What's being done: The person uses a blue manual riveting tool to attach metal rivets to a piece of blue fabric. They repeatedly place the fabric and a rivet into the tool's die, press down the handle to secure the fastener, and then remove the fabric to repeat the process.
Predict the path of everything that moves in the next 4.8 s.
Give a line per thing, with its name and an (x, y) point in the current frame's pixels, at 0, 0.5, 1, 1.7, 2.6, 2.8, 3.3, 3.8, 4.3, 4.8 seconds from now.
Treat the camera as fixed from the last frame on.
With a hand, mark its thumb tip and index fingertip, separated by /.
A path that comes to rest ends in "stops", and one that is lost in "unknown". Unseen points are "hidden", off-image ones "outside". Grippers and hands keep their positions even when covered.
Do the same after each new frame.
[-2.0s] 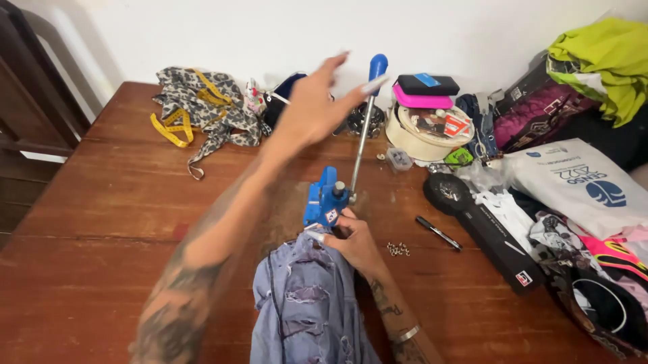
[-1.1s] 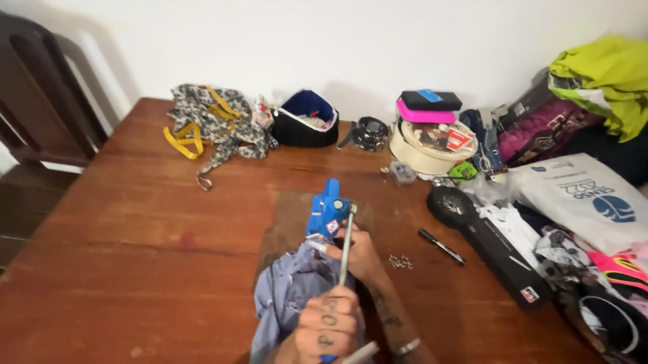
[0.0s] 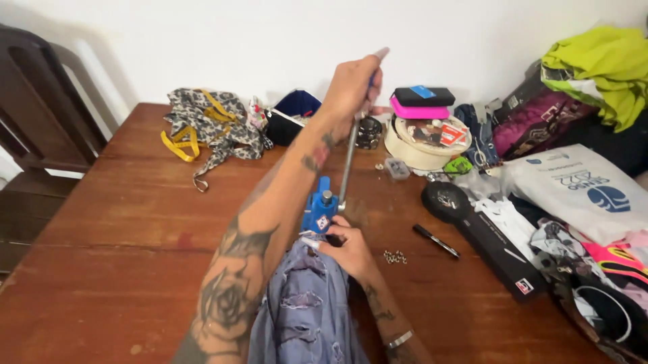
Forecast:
blue ripped fabric: (307, 308) (304, 305) (306, 306) (298, 338) outside outside outside (305, 363) (311, 350) (311, 351)
left hand: (383, 61)/(379, 85) (314, 133)/(304, 128) (294, 234)/(290, 247) (258, 274)/(243, 298) (299, 323)/(287, 328) (300, 326)/(273, 342) outside (291, 317)/(283, 330) (266, 308)/(278, 316) (267, 310)/(272, 322)
right hand: (311, 244)/(314, 233) (332, 254)/(343, 217) (348, 240)/(343, 246) (334, 272)/(343, 286) (327, 307)/(330, 317) (324, 324)/(328, 330) (380, 334)/(373, 333) (324, 305)/(319, 299) (396, 258)/(415, 259) (412, 261)/(418, 255)

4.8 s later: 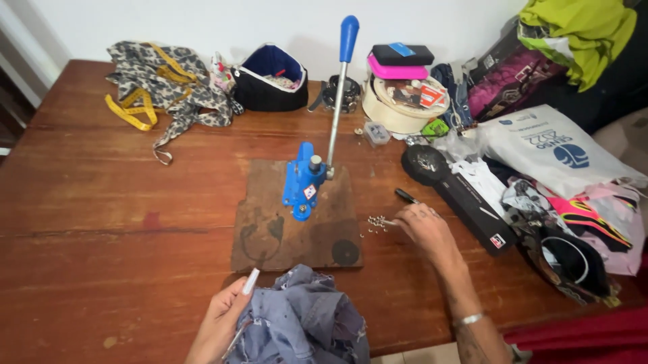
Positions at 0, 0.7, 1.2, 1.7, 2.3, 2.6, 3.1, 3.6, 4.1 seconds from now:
blue ripped fabric: (301, 322) (294, 323) (285, 329) (294, 303) (294, 292) (292, 288) (291, 290) (294, 292) (296, 287)
left hand: (251, 286)/(257, 298) (254, 285)/(253, 304) (288, 256)/(274, 280) (287, 232)/(284, 246) (283, 209)/(281, 217) (286, 205)/(285, 214) (283, 207)/(284, 215) (284, 205)/(285, 214) (285, 211)/(284, 221)
right hand: (394, 225)/(399, 218) (299, 208)/(300, 202) (310, 263)/(289, 282) (317, 242)/(314, 247) (318, 206)/(318, 216) (315, 204)/(320, 214) (316, 204)/(324, 200) (305, 220)/(307, 206) (301, 215)/(301, 207)

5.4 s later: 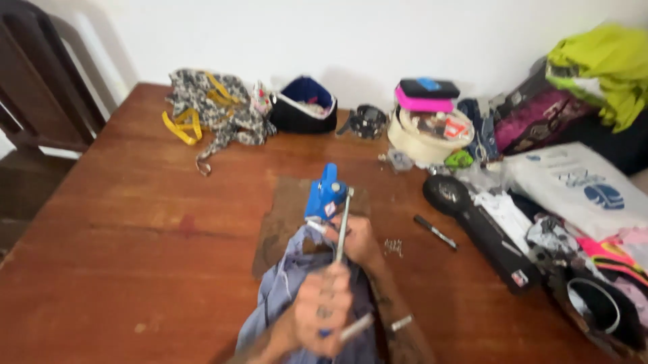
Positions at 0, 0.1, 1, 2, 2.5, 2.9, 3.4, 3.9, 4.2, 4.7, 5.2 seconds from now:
blue ripped fabric: (283, 298) (285, 289) (317, 302) (309, 301) (312, 298) (310, 325) (320, 341) (317, 347) (320, 341) (315, 342) (314, 340)
riveting press lever with blue grip: (338, 265) (339, 264) (361, 112) (362, 103) stops
small metal rivet: hidden hidden hidden hidden hidden hidden hidden hidden hidden (348, 228) (313, 217)
left hand: (345, 320)/(326, 327) (347, 331)/(332, 334) (389, 35)/(389, 78) (298, 216)/(298, 225) (300, 214)/(301, 224) (309, 267)/(303, 276) (280, 281)/(286, 294) (276, 288)/(279, 302) (275, 285)/(278, 303) stops
right hand: (324, 229)/(330, 230) (325, 230)/(336, 237) (315, 231)/(317, 224) (337, 222)/(340, 205) (336, 223)/(350, 206) (341, 249)/(347, 234) (386, 256)/(393, 247) (412, 234)/(418, 235) (398, 249)/(409, 249) (360, 235)/(358, 228) (327, 224)/(320, 217)

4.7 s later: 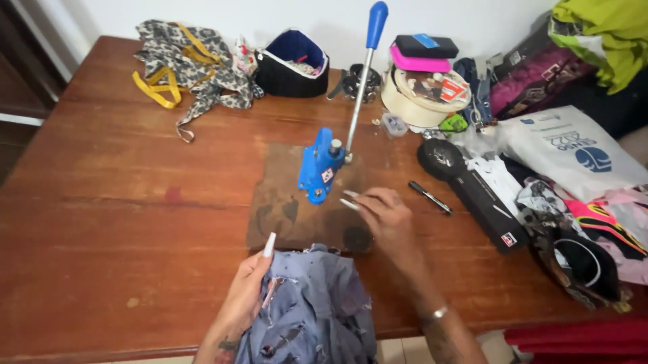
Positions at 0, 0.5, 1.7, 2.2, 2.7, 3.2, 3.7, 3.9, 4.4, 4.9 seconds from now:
blue ripped fabric: (309, 308) (309, 306) (305, 285) (310, 278) stops
small metal rivet: (345, 197) (309, 185) hidden hidden hidden hidden hidden hidden hidden hidden
left hand: (270, 249)/(273, 272) (270, 249)/(273, 268) (302, 189)/(303, 208) (306, 180)/(303, 196) (303, 178)/(300, 193) (304, 182)/(297, 197) (305, 182)/(299, 196) (304, 180)/(297, 195) (302, 186)/(297, 176) (299, 208)/(318, 199)
right hand: (357, 205)/(356, 197) (324, 193)/(316, 185) (338, 190)/(341, 191) (333, 179)/(342, 181) (329, 183)/(342, 187) (333, 184)/(345, 181) (337, 182)/(347, 182) (336, 182)/(345, 181) (329, 183)/(340, 177) (331, 184)/(342, 178)

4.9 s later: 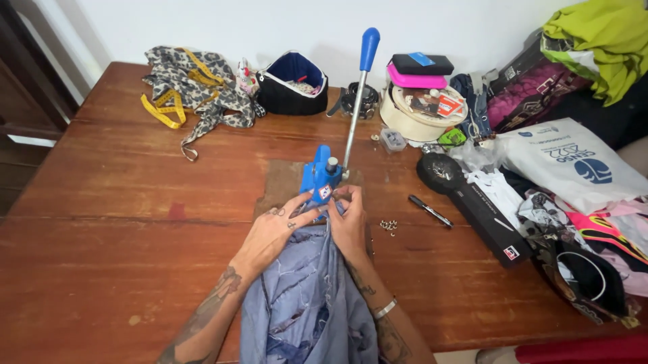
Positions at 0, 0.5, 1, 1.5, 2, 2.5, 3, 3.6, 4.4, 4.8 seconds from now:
blue ripped fabric: (309, 295) (307, 298) (306, 300) (292, 303) (285, 300) (304, 304) (303, 299) (288, 300) (301, 301) (304, 295)
riveting press lever with blue grip: (362, 80) (362, 80) (362, 80) (344, 225) (335, 239) (360, 169) (362, 87) (336, 239) (362, 78) (364, 81)
left hand: (300, 223)/(319, 213) (300, 222)/(325, 214) (304, 234)/(327, 212) (292, 231)/(322, 215) (293, 230)/(323, 211) (299, 223)/(323, 216) (293, 230)/(323, 215) (290, 230)/(322, 215) (297, 221)/(322, 216) (278, 200)/(274, 174)
right hand: (331, 199)/(342, 192) (328, 199)/(337, 191) (396, 52)/(401, 38) (338, 277)/(328, 275) (317, 326)/(317, 303) (361, 159)/(351, 181) (371, 26)/(359, 37) (318, 308)/(320, 305) (384, 10)/(350, 33) (342, 204)/(335, 208)

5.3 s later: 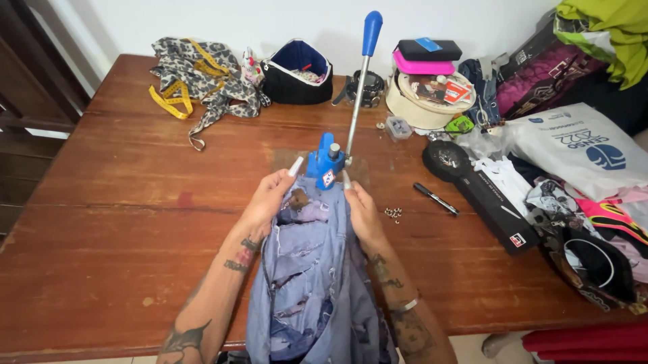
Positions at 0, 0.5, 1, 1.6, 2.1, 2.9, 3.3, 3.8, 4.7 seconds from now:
blue ripped fabric: (312, 275) (307, 290) (305, 320) (307, 331) outside (332, 323) (333, 302) (329, 308) (328, 311)
left hand: (295, 175)/(295, 186) (274, 195)/(271, 208) (274, 244)/(278, 225) (318, 271)/(304, 283) (382, 307)/(298, 322) (311, 266)/(306, 272) (293, 256)/(304, 255) (279, 261)/(290, 255) (284, 261)/(296, 258)
right hand: (345, 188)/(336, 188) (341, 221)/(341, 219) (343, 262)/(350, 253) (338, 271)/(322, 256) (394, 318)/(343, 255) (339, 243)/(338, 237) (375, 226)/(379, 218) (403, 218)/(415, 221) (337, 197)/(331, 191)

